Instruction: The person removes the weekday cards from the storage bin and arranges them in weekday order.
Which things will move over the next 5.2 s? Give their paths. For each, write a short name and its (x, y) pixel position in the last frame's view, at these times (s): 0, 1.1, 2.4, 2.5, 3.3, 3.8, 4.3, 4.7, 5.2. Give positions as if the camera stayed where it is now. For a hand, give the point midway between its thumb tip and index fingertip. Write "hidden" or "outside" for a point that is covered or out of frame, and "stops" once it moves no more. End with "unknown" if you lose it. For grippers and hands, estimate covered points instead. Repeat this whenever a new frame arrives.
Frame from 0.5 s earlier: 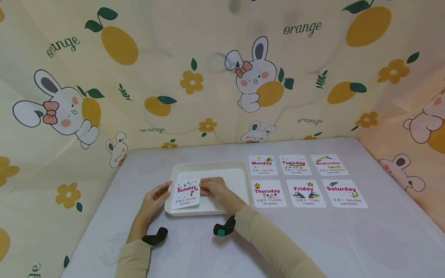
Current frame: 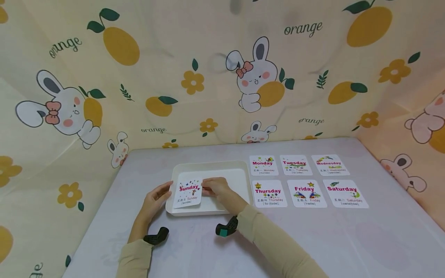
Sunday flashcard: (188, 191) (199, 189) (216, 194) (217, 195) (229, 200) (242, 205) (254, 211) (263, 217) (271, 221)
right hand: (205, 182) (218, 181) (235, 184) (237, 185) (247, 189) (260, 195) (271, 201) (279, 206) (288, 211)

